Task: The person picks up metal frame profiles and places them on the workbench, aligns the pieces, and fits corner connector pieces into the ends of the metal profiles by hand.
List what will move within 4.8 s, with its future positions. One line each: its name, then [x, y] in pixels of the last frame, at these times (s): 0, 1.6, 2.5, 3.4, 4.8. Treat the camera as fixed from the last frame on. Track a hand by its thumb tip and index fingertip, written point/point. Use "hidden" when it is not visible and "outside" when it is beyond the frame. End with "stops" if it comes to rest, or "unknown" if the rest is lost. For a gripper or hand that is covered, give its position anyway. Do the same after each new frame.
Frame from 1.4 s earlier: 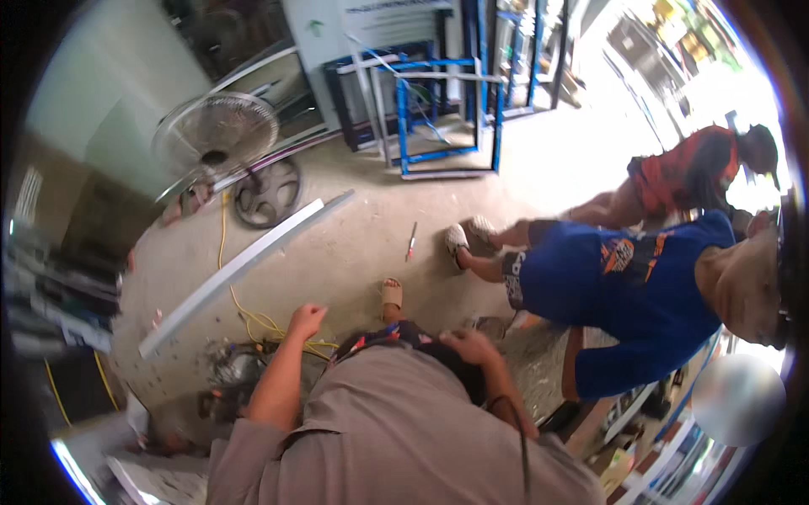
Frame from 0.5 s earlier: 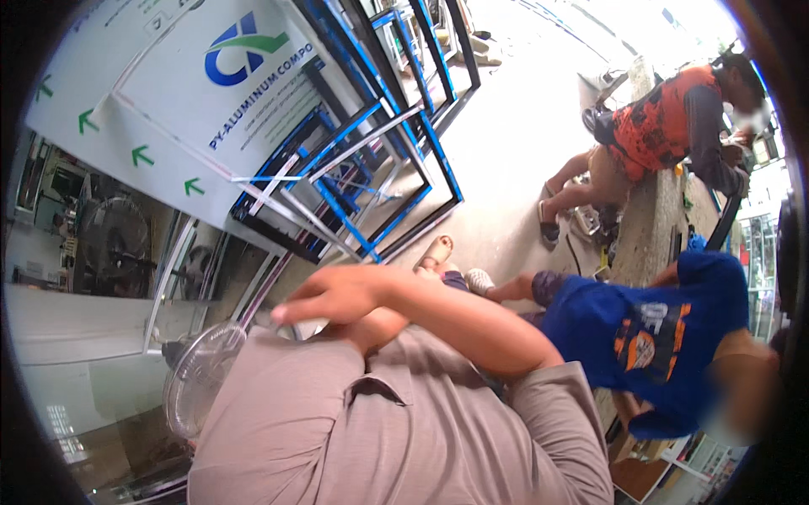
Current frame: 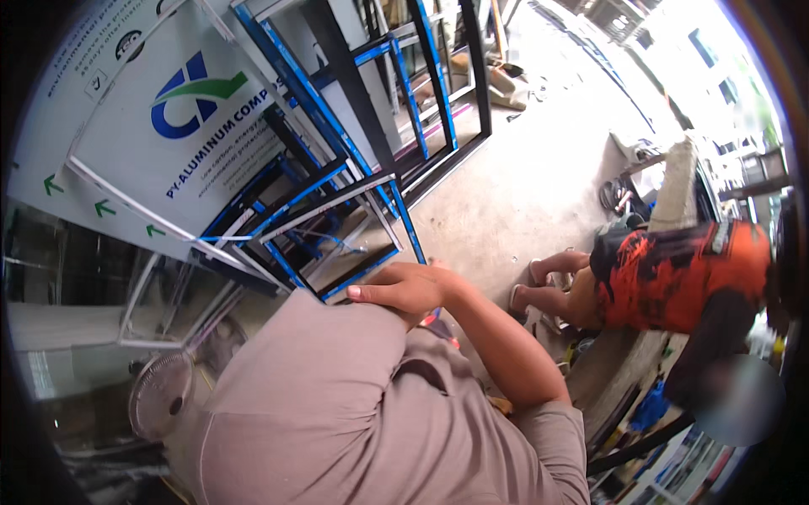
black metal profile with white film: hidden hidden [311, 247] outside outside
plain black metal profile: hidden hidden [325, 234] outside outside
left hand: [384, 291]/[379, 284] [440, 17]/[405, 18] [483, 279]/[437, 388] [404, 474]/[414, 466] outside
right hand: [347, 295]/[365, 305] [539, 77]/[535, 73] [372, 265]/[344, 271] outside outside

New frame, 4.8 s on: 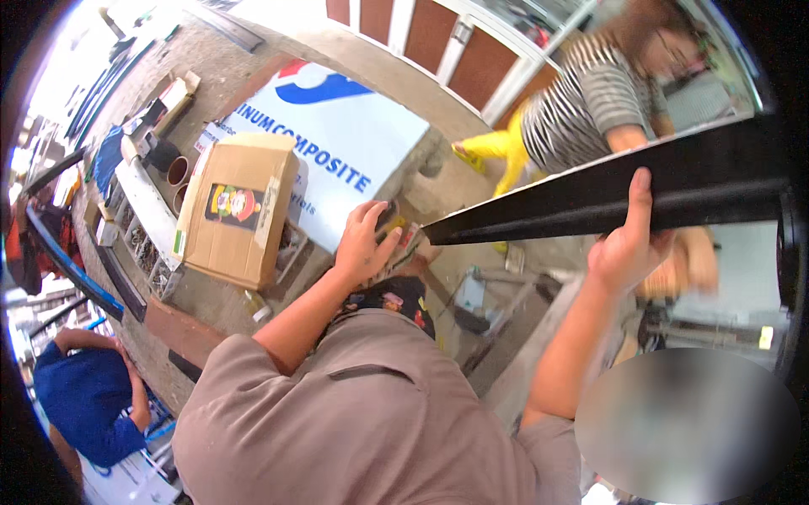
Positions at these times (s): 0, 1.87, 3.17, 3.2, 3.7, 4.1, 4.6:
black metal profile with white film: [619, 187] outside [195, 37] stops
plain black metal profile: [619, 212] outside [203, 51] [203, 51] [203, 51] [202, 48] [187, 58]
blue-handled screwdriver: hidden hidden [155, 59] [156, 59] [149, 37] [154, 28] [154, 28]
left hand: [395, 232]/[383, 204] outside [174, 61]/[155, 69] [169, 65]/[151, 73] [202, 33]/[180, 50] [204, 35]/[187, 51] [184, 51]/[182, 62]

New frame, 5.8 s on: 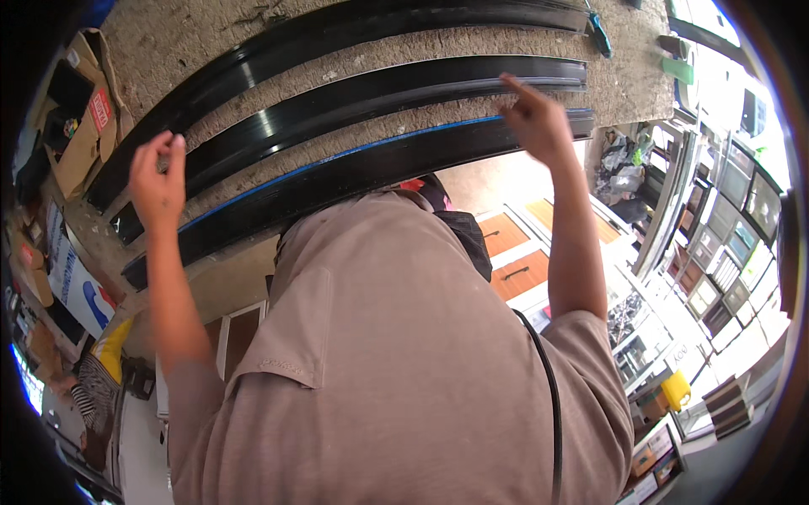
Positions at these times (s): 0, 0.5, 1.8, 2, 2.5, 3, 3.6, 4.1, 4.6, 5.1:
black metal profile with blue film: [367, 165] [307, 185] [302, 183] [307, 193] [326, 215] [254, 261] stops
left hand: [178, 137]/[170, 131] [234, 169]/[226, 163] [172, 195]/[149, 202] [240, 206]/[212, 205] [334, 205]/[287, 202] [309, 270]/[305, 266] [258, 274]/[260, 271] [260, 276]/[263, 278] [266, 275]/[270, 276] [266, 272]/[273, 276]
right hand: [501, 105]/[507, 75] [449, 147]/[450, 108] [442, 147]/[451, 107] [451, 162]/[456, 113] [427, 166]/[412, 116] [232, 204]/[226, 136] [236, 210]/[236, 133] [245, 203]/[235, 131] stops

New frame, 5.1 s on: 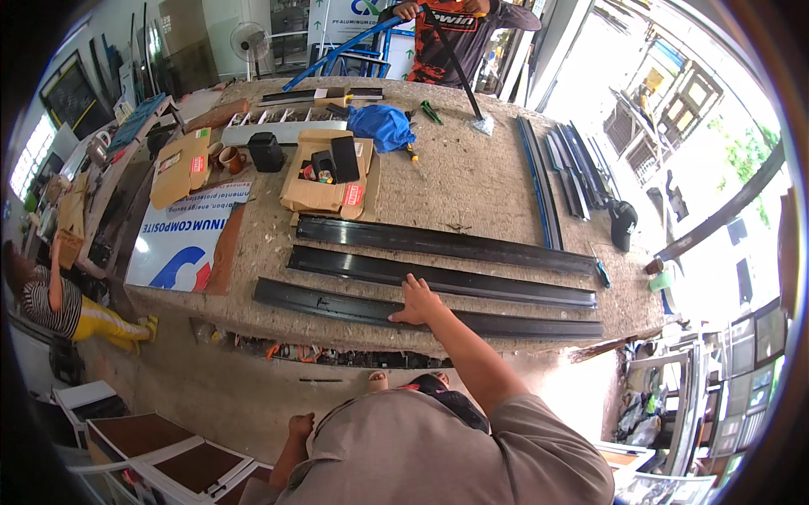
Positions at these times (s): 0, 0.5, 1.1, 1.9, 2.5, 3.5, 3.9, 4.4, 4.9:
black metal profile with blue film: [423, 318] [423, 318] [423, 318] [423, 318] [423, 318] [423, 318] [423, 318] [471, 321] [582, 322]
left hand: [312, 413]/[312, 421] [314, 410]/[314, 419] [316, 392]/[312, 396] [317, 404]/[314, 410] [318, 402]/[315, 410] [314, 409]/[312, 419] [312, 409]/[311, 417] [313, 405]/[311, 408] [414, 361]/[411, 355]
right hand: [390, 321]/[406, 281] [390, 322]/[404, 281] [391, 323]/[405, 282] [393, 324]/[405, 281] [393, 325]/[405, 280] [428, 278]/[452, 247] [429, 328]/[448, 300] [422, 337]/[428, 304] [516, 341]/[528, 306]

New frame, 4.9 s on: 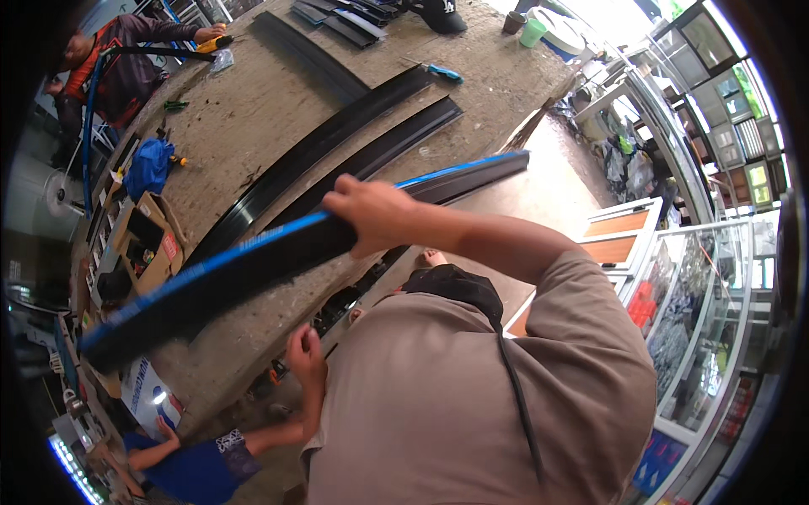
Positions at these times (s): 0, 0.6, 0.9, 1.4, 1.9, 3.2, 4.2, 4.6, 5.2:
black metal profile with blue film: [348, 225] [546, 112] [581, 139] [572, 143] [560, 160] [555, 132] [426, 97] [423, 127] [475, 136]
black metal profile with white film: [322, 192] [305, 213] [292, 215] [277, 214] stops
left hand: [314, 330]/[310, 324] [379, 171]/[358, 138] [360, 164]/[343, 145] [340, 160]/[321, 157] [339, 165]/[322, 160] [344, 157]/[326, 154] [410, 96]/[386, 85] [392, 100]/[381, 104] [411, 120]/[376, 121]
right hand: [357, 253]/[337, 209] [552, 138]/[565, 124] [582, 153]/[595, 142] [577, 158]/[591, 150] [567, 175]/[580, 165] [568, 147]/[578, 137] [465, 125]/[453, 109] [457, 163]/[438, 105] [485, 150]/[480, 153]

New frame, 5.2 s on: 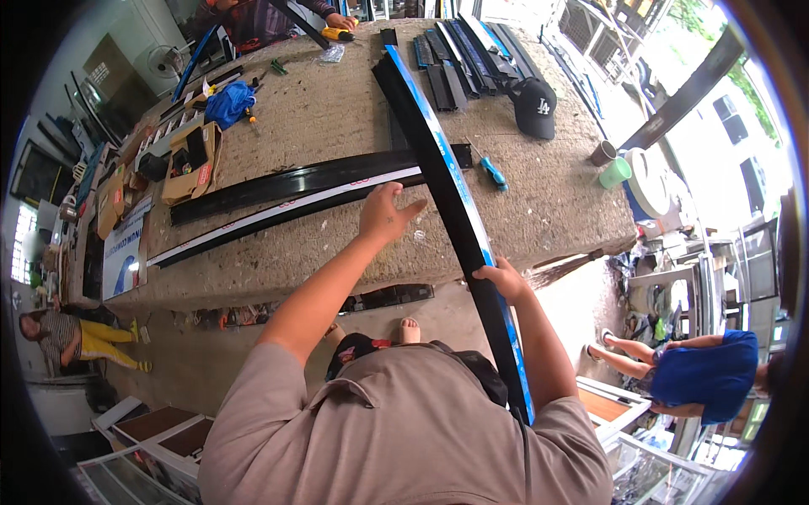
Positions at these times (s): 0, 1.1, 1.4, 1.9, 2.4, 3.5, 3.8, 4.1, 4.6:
black metal profile with blue film: [478, 252] [529, 303] [537, 274] [470, 296] [426, 285] [393, 312] [395, 313] [388, 313] [407, 277]
black metal profile with white film: [297, 207] [299, 209] [303, 203] [275, 227] [275, 227] [275, 227] [275, 227] [251, 227] [244, 238]
left hand: [423, 204]/[398, 187] [379, 187]/[375, 177] [354, 196]/[346, 181] [311, 293]/[279, 283] [309, 333]/[306, 340] [263, 331]/[260, 329] [241, 285]/[219, 269] [241, 261]/[222, 235] [238, 257]/[223, 245]
right hand: [477, 272]/[476, 271] [537, 299]/[530, 320] [551, 297]/[541, 317] [481, 314]/[486, 301] [435, 312]/[435, 287] [374, 324]/[392, 297] [365, 320]/[383, 294] [361, 318]/[379, 292] [396, 301]/[416, 270]

